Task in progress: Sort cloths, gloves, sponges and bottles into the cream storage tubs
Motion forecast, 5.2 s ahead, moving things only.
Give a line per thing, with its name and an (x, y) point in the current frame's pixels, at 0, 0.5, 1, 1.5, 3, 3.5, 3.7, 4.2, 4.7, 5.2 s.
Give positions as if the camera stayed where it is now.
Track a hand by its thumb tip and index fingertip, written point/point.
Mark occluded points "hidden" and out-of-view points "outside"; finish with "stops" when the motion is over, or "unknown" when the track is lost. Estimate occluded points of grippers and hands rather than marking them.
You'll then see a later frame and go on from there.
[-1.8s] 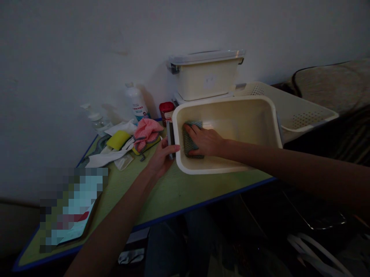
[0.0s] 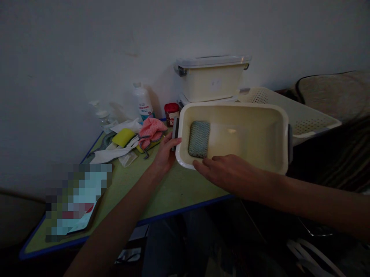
open cream storage tub: (232, 138) (228, 129) (226, 130) (224, 126) stops
pink cloth: (152, 130) (152, 130) (152, 130) (152, 130) (155, 127) (162, 142) (169, 149) (170, 144) (151, 127) (150, 127)
left hand: (182, 138)/(181, 134) (180, 137)/(180, 137) (189, 145)/(188, 145) (189, 147)/(188, 145) (146, 133)/(145, 132) (153, 127)/(154, 133) (166, 133)/(163, 142) (167, 136)/(168, 135) (145, 130)/(142, 121) (145, 133)/(136, 127)
right hand: (213, 170)/(197, 166) (217, 149)/(197, 142) (208, 142)/(199, 131) (207, 146)/(199, 140) (170, 166)/(168, 169) (171, 162)/(163, 153) (171, 163)/(164, 152) (174, 161)/(164, 147) (172, 162)/(160, 149) (170, 170)/(164, 170)

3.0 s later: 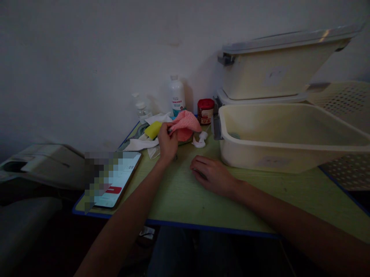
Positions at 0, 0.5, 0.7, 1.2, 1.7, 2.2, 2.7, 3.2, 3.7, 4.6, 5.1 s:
pink cloth: (185, 125) (189, 141) (196, 152) (196, 146) (180, 124) (180, 124) (180, 125) (179, 124) (181, 127) stops
yellow sponge with green scouring side: (174, 143) (174, 143) (174, 143) (174, 143) (174, 143) (174, 143) (174, 143) (174, 143) (181, 142) (181, 138) (183, 140)
left hand: (175, 130)/(175, 128) (183, 124)/(183, 131) (196, 133)/(191, 142) (196, 136)/(198, 135) (175, 126)/(174, 116) (174, 129)/(166, 122) (182, 137)/(185, 134) (185, 143)/(179, 132) (185, 148)/(182, 135) (188, 137)/(179, 133) unknown
right hand: (195, 171)/(192, 173) (197, 166)/(190, 154) (197, 168)/(191, 154) (200, 166)/(192, 148) (198, 167)/(187, 150) (195, 175)/(187, 173) (194, 175)/(189, 175) (195, 175)/(189, 175) (195, 174)/(189, 173) (197, 170)/(190, 168) (194, 167)/(191, 151)

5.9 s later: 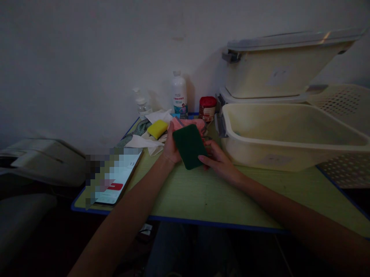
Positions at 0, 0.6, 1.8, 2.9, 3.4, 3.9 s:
yellow sponge with green scouring side: (190, 146) (192, 149) (192, 145) (196, 159) (193, 147) (194, 148)
left hand: (169, 120)/(194, 125) (177, 122)/(195, 129) (182, 126)/(201, 126) (202, 154)/(208, 134) (199, 133)/(195, 129) (194, 128)/(188, 133)
right hand: (197, 156)/(201, 148) (194, 164)/(200, 147) (201, 157)/(202, 145) (202, 158)/(205, 137) (193, 169)/(206, 130) (196, 163)/(203, 134)

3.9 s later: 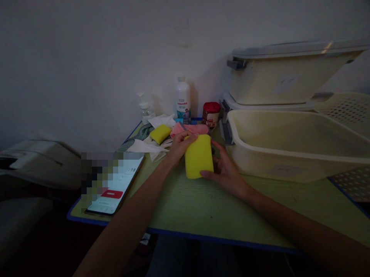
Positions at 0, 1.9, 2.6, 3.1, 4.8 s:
yellow sponge with green scouring side: (199, 156) (210, 160) (208, 169) (202, 168) (198, 162)
left hand: (199, 135)/(192, 140) (202, 152)/(204, 154) (220, 160)/(221, 147) (208, 144)/(213, 146) (192, 124)/(205, 140)
right hand: (201, 172)/(208, 140) (205, 170)/(208, 143) (203, 163)/(206, 144) (197, 171)/(206, 144) (197, 184)/(201, 150)

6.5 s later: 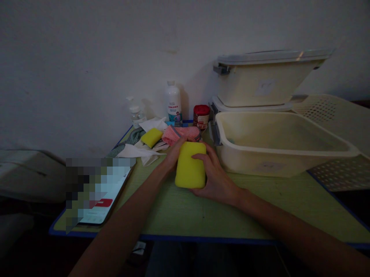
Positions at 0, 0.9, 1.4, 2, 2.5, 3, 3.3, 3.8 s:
open cream storage tub: (276, 142) (276, 142) (276, 142) (276, 142) (276, 145) (290, 148) stops
yellow sponge with green scouring side: (191, 165) (191, 163) (183, 169) (255, 107) (264, 118) (261, 141) (260, 150) (257, 156)
left hand: (194, 137)/(192, 141) (186, 134)/(183, 140) unknown
right hand: (190, 185)/(191, 157) (190, 182)/(192, 156) (185, 194)/(185, 163) (241, 142)/(256, 94) (255, 141)/(266, 108) (262, 158)/(260, 129) (264, 169)/(258, 142) (263, 174)/(260, 154)

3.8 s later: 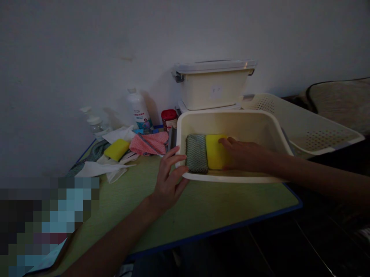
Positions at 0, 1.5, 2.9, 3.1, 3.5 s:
open cream storage tub: (232, 146) (222, 138) (220, 141) stops
yellow sponge with green scouring side: (218, 152) (212, 144) (201, 143) stops
left hand: (187, 174)/(189, 171) (183, 165)/(188, 149) (157, 146)/(150, 128) (152, 146)/(145, 133) (155, 154)/(157, 149)
right hand: (222, 167)/(219, 150) (218, 153)/(207, 151) (137, 183)/(140, 186) (147, 169)/(144, 170) (157, 169)/(150, 164)

